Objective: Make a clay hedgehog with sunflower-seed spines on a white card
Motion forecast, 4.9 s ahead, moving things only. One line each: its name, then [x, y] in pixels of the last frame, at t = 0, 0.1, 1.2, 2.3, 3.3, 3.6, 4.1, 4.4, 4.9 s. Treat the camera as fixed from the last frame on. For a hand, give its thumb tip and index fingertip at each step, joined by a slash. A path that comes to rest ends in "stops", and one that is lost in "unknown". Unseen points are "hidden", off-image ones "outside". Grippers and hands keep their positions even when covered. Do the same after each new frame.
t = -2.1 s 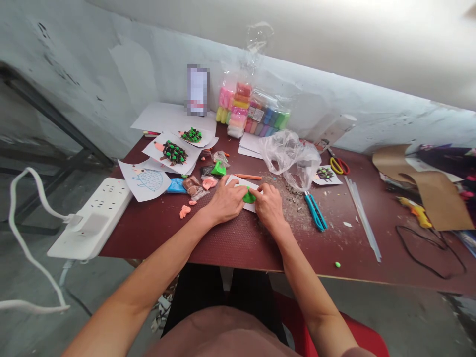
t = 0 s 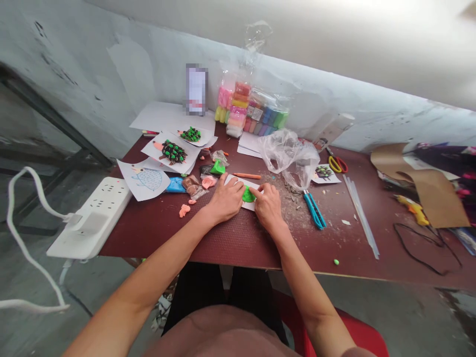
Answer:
left hand: [242, 196]/[246, 193] [242, 196]/[246, 193] [242, 196]/[245, 192] [241, 196]/[245, 192] [238, 197]/[240, 199] [238, 197]/[241, 200] [233, 184]/[236, 185] [229, 185]/[237, 183] [226, 183]/[237, 179]
right hand: [257, 194]/[248, 190] [258, 195]/[248, 190] [263, 198]/[250, 190] [262, 199]/[250, 193] [253, 194]/[244, 186] [252, 195]/[243, 189] [254, 194]/[243, 186] [250, 192]/[239, 187] [247, 190]/[238, 186]

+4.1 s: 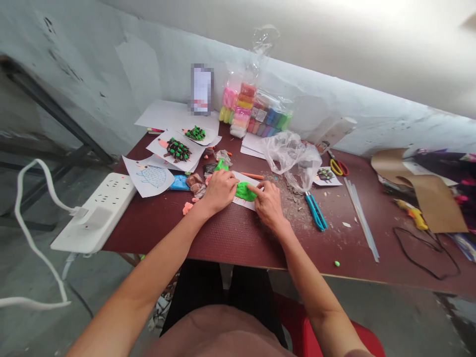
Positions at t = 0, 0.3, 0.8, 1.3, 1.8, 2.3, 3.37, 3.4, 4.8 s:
right hand: [257, 194]/[245, 185] [252, 191]/[241, 186] [249, 190]/[240, 186] [249, 192]/[239, 187] [246, 192]/[237, 186] [247, 195]/[238, 191] [250, 197]/[242, 193] [250, 196]/[242, 192] [256, 196]/[247, 190]

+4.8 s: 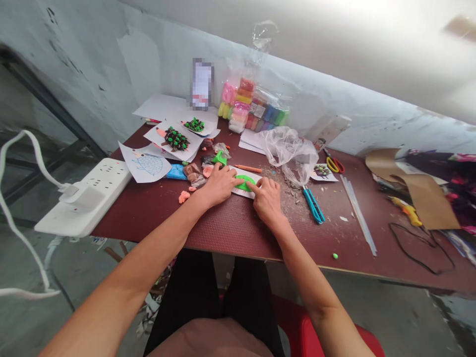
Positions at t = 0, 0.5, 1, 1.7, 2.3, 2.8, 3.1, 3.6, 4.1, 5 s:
right hand: [254, 189]/[245, 184] [258, 188]/[249, 186] [253, 192]/[242, 187] [258, 192]/[249, 188] [260, 191]/[249, 182] [246, 188]/[247, 183] [241, 189]/[242, 180] [237, 191]/[241, 180] [238, 191]/[239, 180] [240, 188]/[241, 178]

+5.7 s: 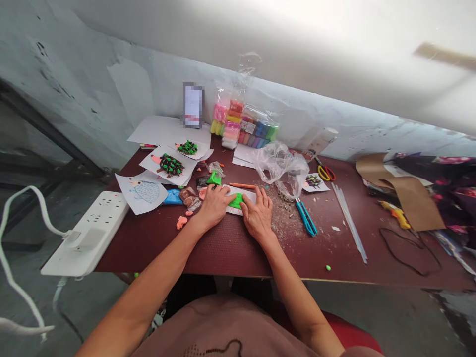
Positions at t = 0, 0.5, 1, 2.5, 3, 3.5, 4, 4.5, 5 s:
left hand: [227, 198]/[236, 197] [224, 198]/[236, 197] [226, 200]/[238, 198] [221, 198]/[233, 197] [221, 197]/[233, 194] [217, 195]/[230, 192] [219, 194]/[230, 192] [210, 184]/[220, 179] [214, 188]/[224, 185]
right hand: [242, 203]/[242, 195] [241, 203]/[241, 194] [244, 206]/[243, 197] [235, 207]/[232, 199] [233, 206]/[231, 198] [231, 213]/[228, 206] [235, 205]/[233, 197] [258, 194]/[255, 194] [249, 186]/[250, 185]

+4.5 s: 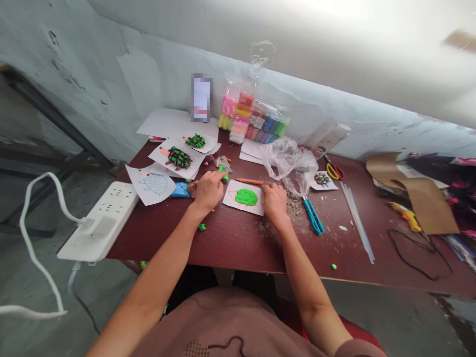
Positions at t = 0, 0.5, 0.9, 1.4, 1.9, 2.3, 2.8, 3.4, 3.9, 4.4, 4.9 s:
white card with green clay: [244, 197] [244, 197] [242, 198] [247, 187] [246, 186] [246, 186] [242, 185] [251, 186] stops
orange pen-shaped tool: [250, 181] [248, 182] [260, 179] stops
peach clay lump: hidden hidden hidden hidden hidden hidden hidden [214, 179] [233, 176] [224, 179] [227, 181]
left hand: [217, 179]/[227, 174] [221, 183]/[230, 180] [224, 186]/[231, 184] [223, 187]/[231, 184] [229, 193]/[234, 196] [229, 192]/[234, 195] [210, 174]/[222, 171] [205, 172]/[216, 170] [231, 177]/[230, 179] [226, 176]/[225, 178] [226, 180]/[227, 182]
right hand: [265, 191]/[262, 190] [256, 182]/[256, 181] [259, 187]/[261, 186] [263, 176]/[263, 177] [251, 190]/[245, 188] [248, 189]/[240, 185] [240, 179]/[238, 178] [215, 184]/[216, 186] [227, 178]/[230, 182] [227, 178]/[227, 185] [227, 180]/[226, 189]

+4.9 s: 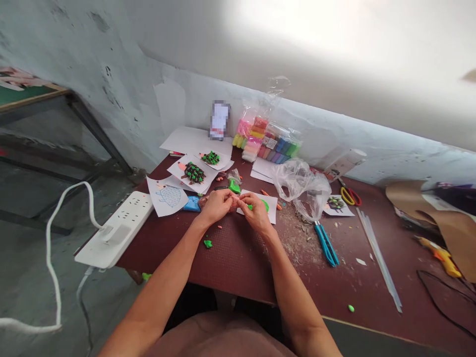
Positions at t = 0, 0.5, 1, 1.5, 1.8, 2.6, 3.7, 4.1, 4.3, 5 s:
peach clay lump: [236, 198] [238, 203] [242, 207] [238, 201] [239, 202] [238, 201] [236, 199] [237, 197] [235, 193] [236, 198]
left hand: [235, 198]/[236, 200] [236, 202]/[241, 206] [240, 200]/[236, 208] [235, 196]/[238, 201] [236, 200]/[239, 199] [237, 198]/[239, 199] [234, 199]/[237, 197] [238, 194]/[238, 196] [236, 194]/[238, 190] [234, 197]/[236, 192]
right hand: [236, 198]/[234, 207] [236, 200]/[240, 206] [237, 205]/[237, 207] [236, 200]/[234, 201] [237, 202]/[234, 204] [238, 198]/[234, 201] [233, 200]/[231, 198] [238, 197]/[235, 199] [236, 198]/[233, 197] [239, 195]/[239, 199]

